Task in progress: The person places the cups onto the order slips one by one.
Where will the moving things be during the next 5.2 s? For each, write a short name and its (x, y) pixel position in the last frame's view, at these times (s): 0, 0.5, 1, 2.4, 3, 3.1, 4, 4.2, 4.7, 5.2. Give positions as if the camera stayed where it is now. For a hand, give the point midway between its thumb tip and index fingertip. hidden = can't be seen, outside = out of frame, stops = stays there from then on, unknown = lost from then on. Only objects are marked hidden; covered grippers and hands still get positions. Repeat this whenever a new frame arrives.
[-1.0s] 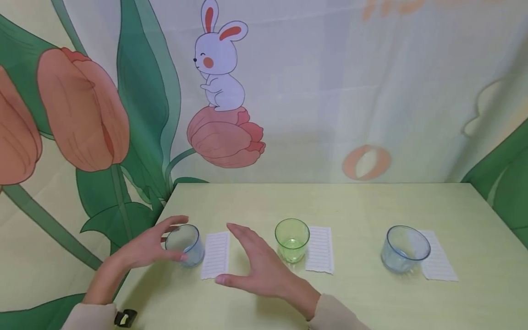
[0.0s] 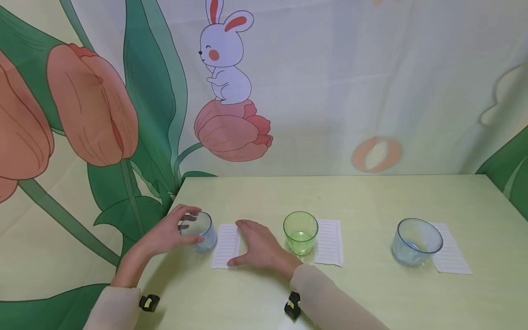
small blue glass cup: (198, 232) (198, 234) (202, 232) (224, 232) stops
left hand: (207, 220) (207, 220) (209, 220) (229, 219) stops

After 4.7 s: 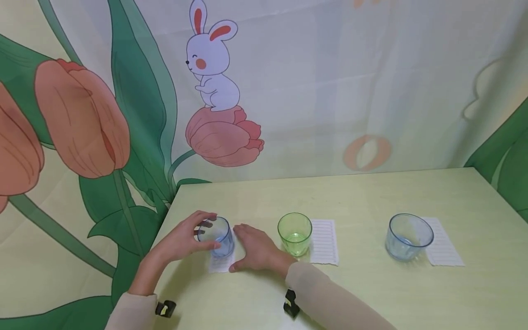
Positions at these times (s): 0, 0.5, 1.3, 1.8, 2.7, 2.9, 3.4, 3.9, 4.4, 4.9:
left hand: (222, 225) (222, 223) (227, 201) (252, 202) (282, 213) (288, 216) (296, 221) stops

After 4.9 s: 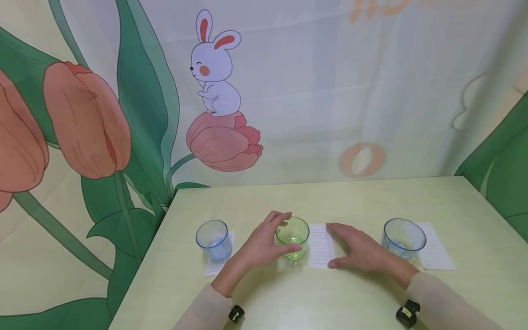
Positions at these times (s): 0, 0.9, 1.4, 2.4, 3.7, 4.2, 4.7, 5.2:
green glass cup: (292, 238) (294, 236) (295, 235) (303, 236) (324, 229) stops
left hand: (295, 225) (296, 224) (295, 225) (300, 225) (318, 218) stops

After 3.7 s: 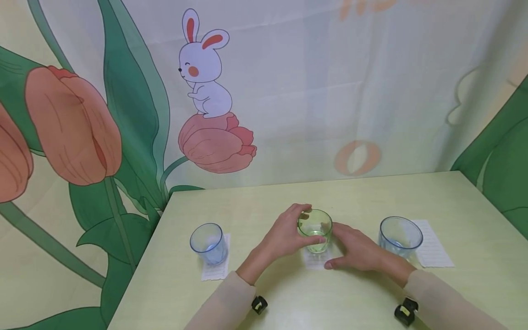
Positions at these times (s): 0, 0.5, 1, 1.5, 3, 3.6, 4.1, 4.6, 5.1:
left hand: (314, 218) (314, 220) (315, 220) (316, 221) (305, 216) (289, 209) (297, 209) (316, 209) (352, 223)
right hand: (317, 239) (317, 239) (317, 238) (317, 239) (319, 227) (324, 212) (337, 209) (364, 202) (394, 204)

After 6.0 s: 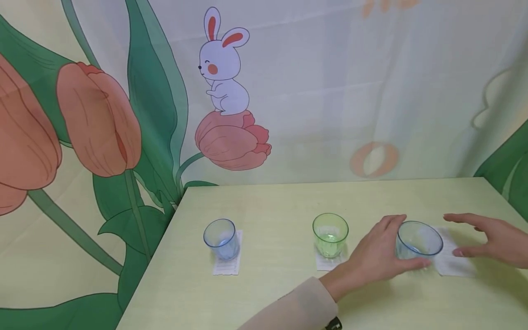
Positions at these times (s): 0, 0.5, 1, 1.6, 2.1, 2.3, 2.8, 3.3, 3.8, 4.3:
wide blue glass cup: (418, 244) (418, 244) (419, 244) (417, 243) (418, 243) (415, 242) (427, 230) (436, 224) (440, 229) (445, 233)
left hand: (405, 231) (407, 230) (405, 230) (403, 229) (403, 230) (402, 229) (413, 219) (422, 213) (426, 217) (429, 220)
right hand: (433, 229) (433, 242) (428, 243) (426, 239) stops

